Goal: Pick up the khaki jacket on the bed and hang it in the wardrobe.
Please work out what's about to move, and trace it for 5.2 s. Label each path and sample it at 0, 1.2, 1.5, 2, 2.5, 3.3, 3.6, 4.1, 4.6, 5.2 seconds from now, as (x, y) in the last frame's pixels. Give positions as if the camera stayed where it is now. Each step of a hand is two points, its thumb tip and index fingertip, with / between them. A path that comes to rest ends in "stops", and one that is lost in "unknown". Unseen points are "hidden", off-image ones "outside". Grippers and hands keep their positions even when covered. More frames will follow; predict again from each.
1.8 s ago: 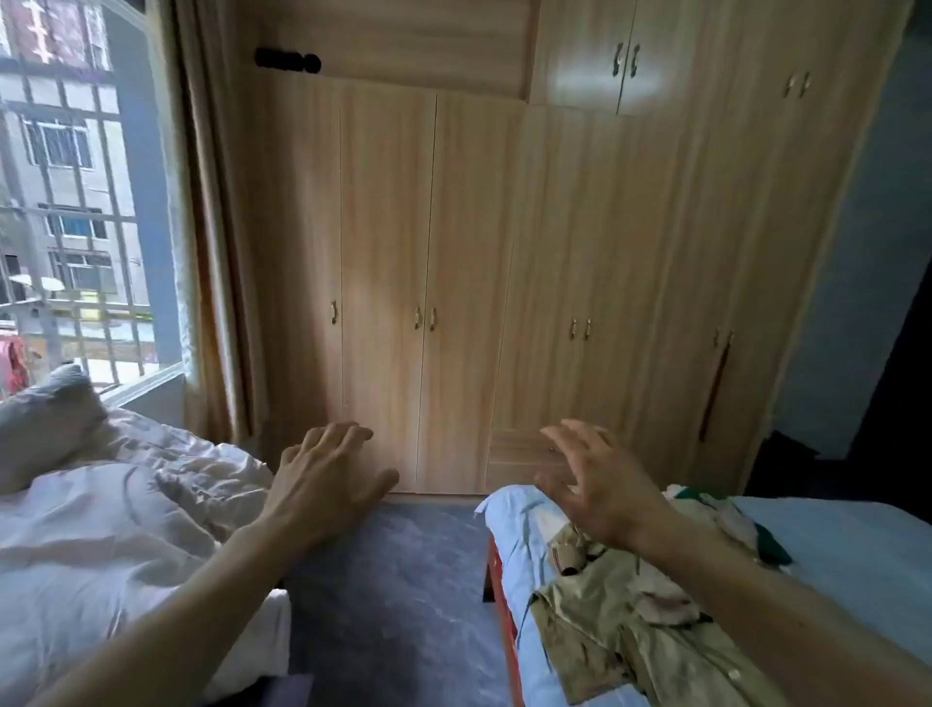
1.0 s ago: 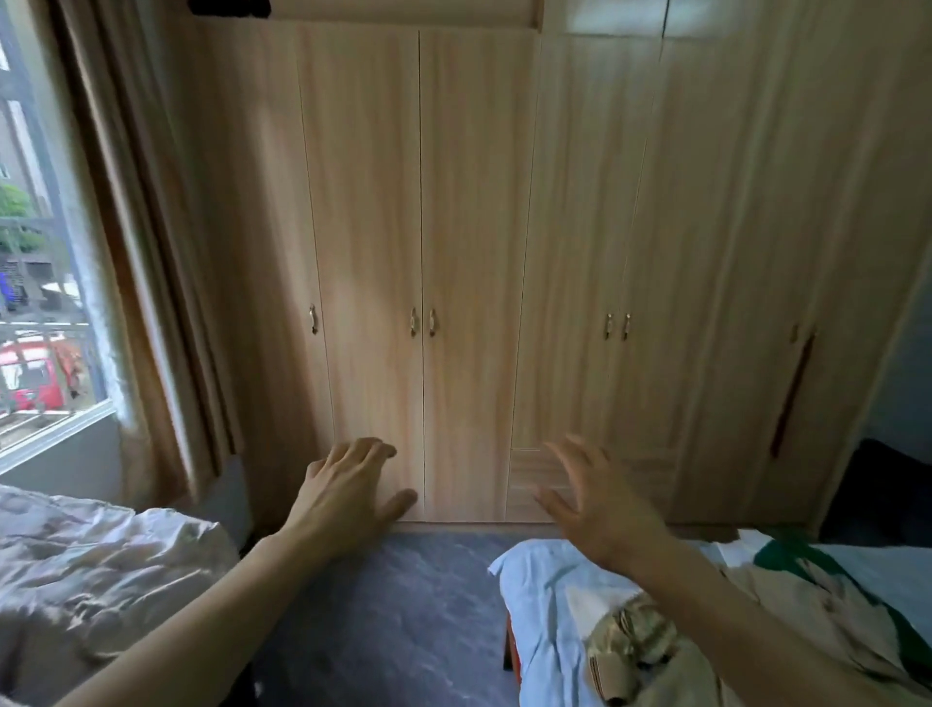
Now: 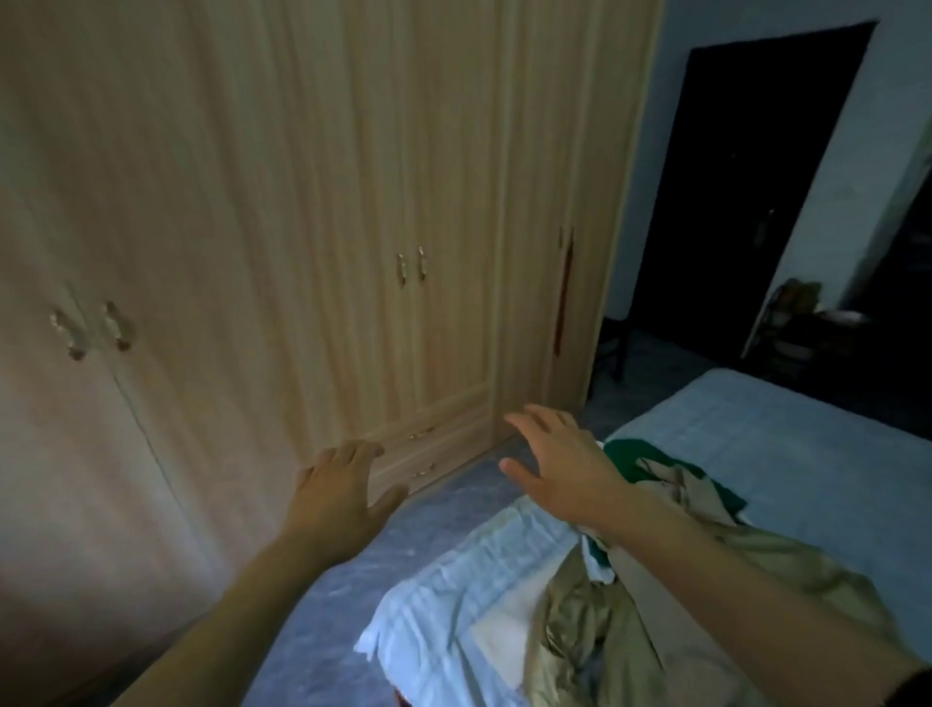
khaki jacket on pink hanger: (641, 627) (641, 627) (641, 627) (641, 627) (641, 627) (761, 672) (760, 678) (788, 679) (849, 667) (866, 565)
left hand: (407, 482)/(383, 451) (664, 450)/(663, 433) (713, 477)/(708, 458) (782, 505)/(774, 487) (780, 512)/(771, 502) (759, 535)/(760, 532) (751, 539)/(759, 541) (812, 551)/(822, 556) (902, 551)/(910, 545) (825, 443)/(831, 429)
right hand: (501, 457)/(509, 411) (749, 489)/(786, 475) (803, 523)/(837, 512) (855, 539)/(878, 528) (806, 519)/(814, 510) (764, 544)/(772, 545) (767, 547)/(772, 547) (822, 545)/(834, 561) outside outside

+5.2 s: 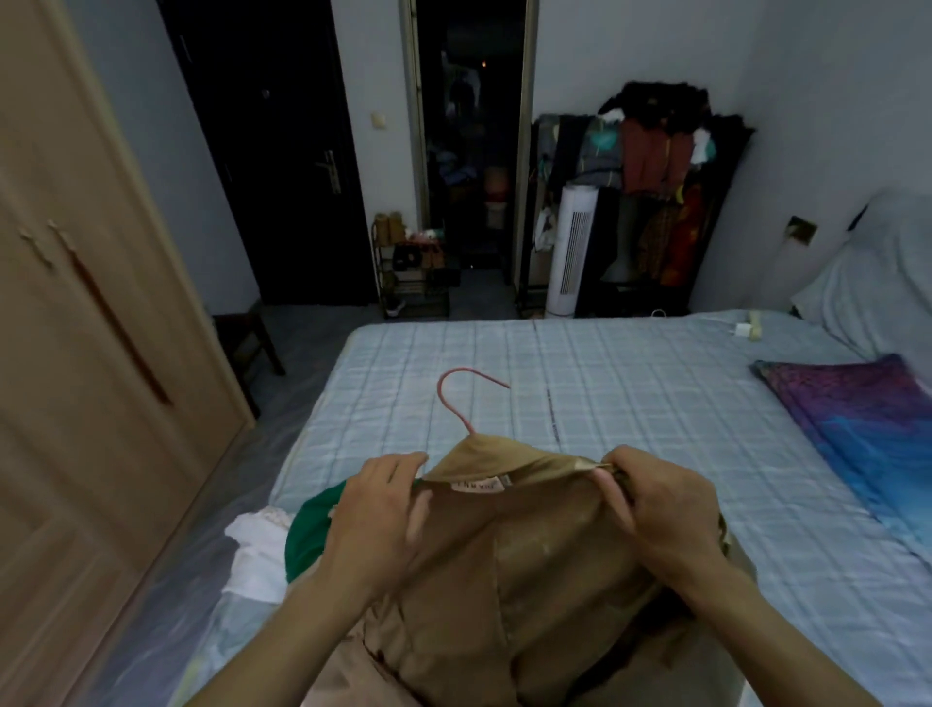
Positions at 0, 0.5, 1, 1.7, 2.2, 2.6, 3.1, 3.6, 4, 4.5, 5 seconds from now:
khaki jacket on pink hanger: (517, 598) (528, 550) (531, 494) (504, 550) (473, 547) (423, 655) outside hidden hidden hidden hidden
left hand: (427, 496)/(427, 465) (384, 411)/(403, 395) (430, 257)/(476, 216) (441, 393)/(444, 401) (179, 493)/(261, 356) outside unknown
right hand: (598, 467)/(610, 481) (690, 387)/(682, 400) (757, 210)/(693, 231) (564, 472)/(559, 386) (438, 426)/(446, 424) unknown

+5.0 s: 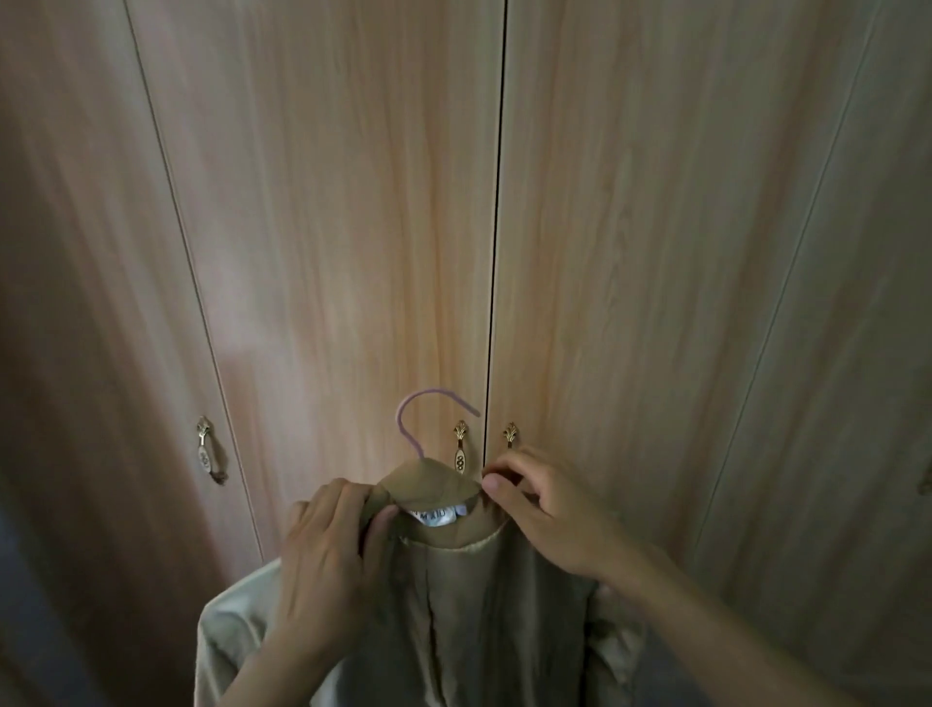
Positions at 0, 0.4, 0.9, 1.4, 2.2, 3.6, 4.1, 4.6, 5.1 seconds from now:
khaki jacket on pink hanger: (437, 627) (395, 579) (421, 554) (387, 600) outside outside (645, 703) (532, 551) (557, 490)
wooden wardrobe door, right-hinged: (641, 321) (641, 321) (630, 358) (655, 380) (792, 431) outside stops
wooden wardrobe door, left-hinged: (349, 306) (349, 306) (349, 306) (349, 306) (349, 306) (349, 306) (349, 306) (349, 306) (346, 254)
left hand: (386, 505)/(373, 517) (369, 488)/(361, 501) (398, 469)/(384, 480) (374, 502)/(364, 509) (532, 631)/(515, 625) (743, 680)/(699, 672) (625, 525)/(596, 512) (504, 387)/(506, 342) (492, 350)/(486, 326)
right hand: (484, 474)/(481, 481) (480, 457)/(489, 442) (487, 458)/(489, 414) (483, 475)/(506, 465) outside/(713, 648) outside (728, 544)/(731, 553) (616, 471)/(615, 470) (614, 441)/(613, 434)

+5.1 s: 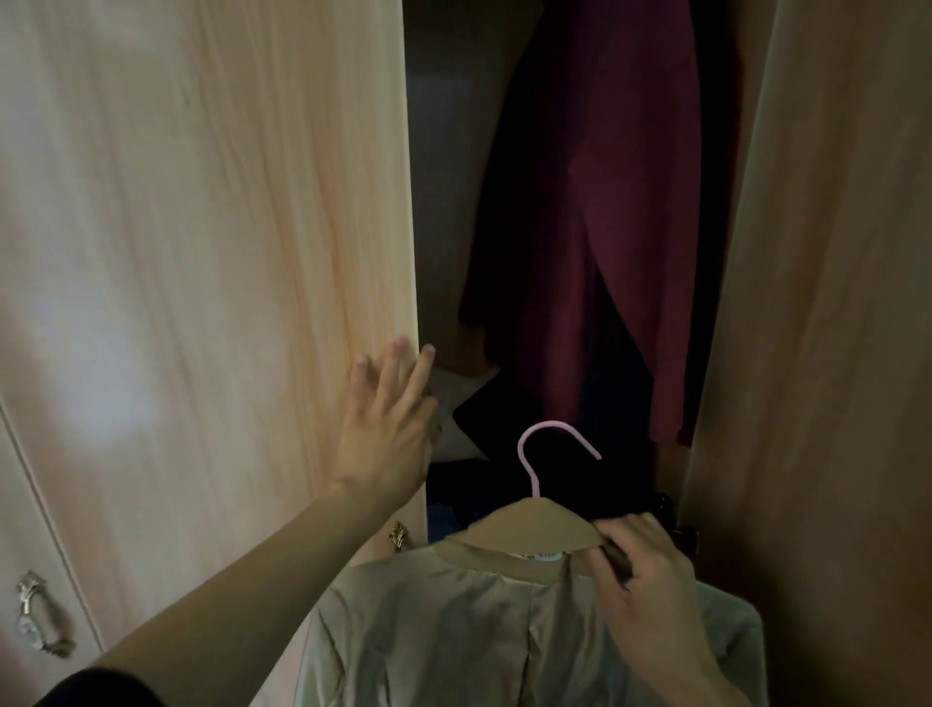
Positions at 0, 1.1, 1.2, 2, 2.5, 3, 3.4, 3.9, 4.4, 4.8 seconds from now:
khaki jacket on pink hanger: (524, 634) outside outside hidden hidden hidden hidden hidden hidden hidden
wooden wardrobe door, left-hinged: (218, 335) outside outside hidden hidden hidden hidden hidden hidden hidden
left hand: (426, 436)/(417, 406) (250, 697)/(328, 572) outside/(270, 626) unknown
right hand: (587, 552)/(586, 545) outside outside outside outside outside unknown

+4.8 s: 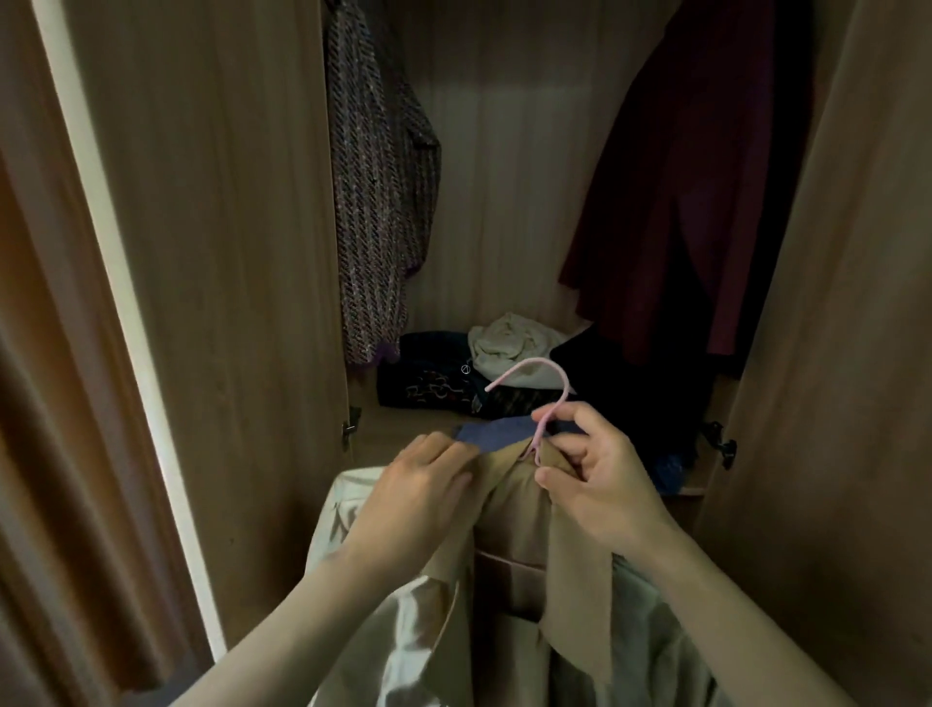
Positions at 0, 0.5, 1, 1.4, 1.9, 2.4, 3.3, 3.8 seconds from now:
khaki jacket on pink hanger: (502, 612) (515, 509) (578, 339) (624, 248) (576, 203) (552, 146) (622, 87) (668, 98)
left hand: (465, 469)/(476, 459) (461, 397)/(472, 383) (525, 266)/(528, 248) (553, 164)/(563, 149) (548, 111)/(551, 103) (542, 56)/(546, 44) outside (655, 2)/(659, 11)
right hand: (537, 467)/(531, 419) (589, 421)/(580, 384) (630, 282)/(622, 266) (668, 172)/(658, 159) (632, 125)/(626, 107) (585, 54)/(589, 41) outside outside

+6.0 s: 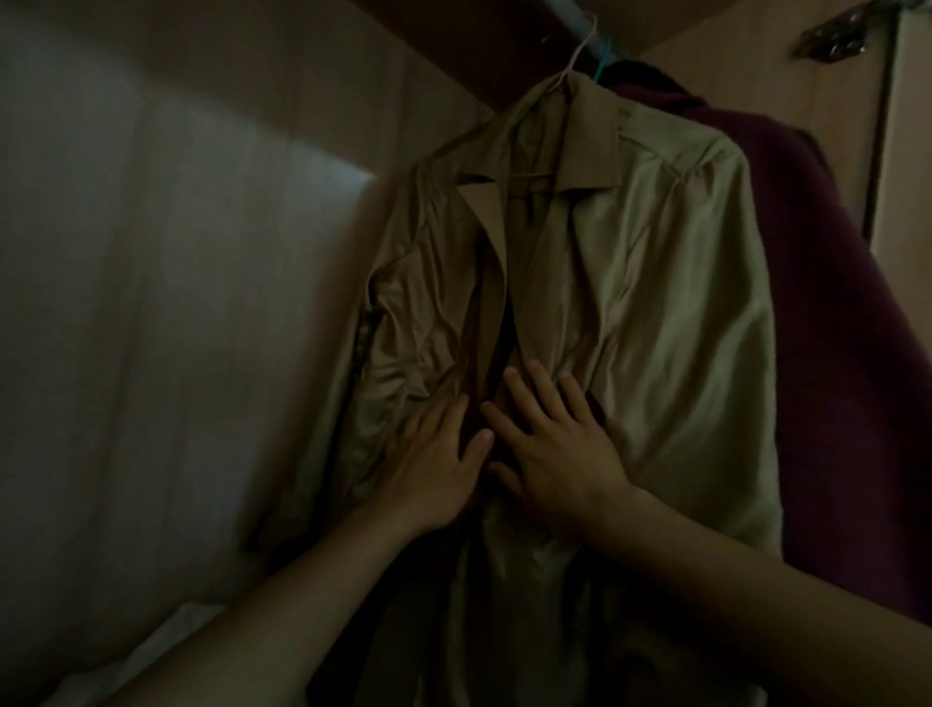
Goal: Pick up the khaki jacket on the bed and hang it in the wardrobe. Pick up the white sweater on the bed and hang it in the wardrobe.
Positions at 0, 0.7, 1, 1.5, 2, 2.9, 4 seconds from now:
left hand: (484, 425)/(465, 390) (535, 703)/(455, 564) outside unknown
right hand: (483, 456)/(480, 391) (564, 684)/(552, 533) outside/(696, 678) unknown

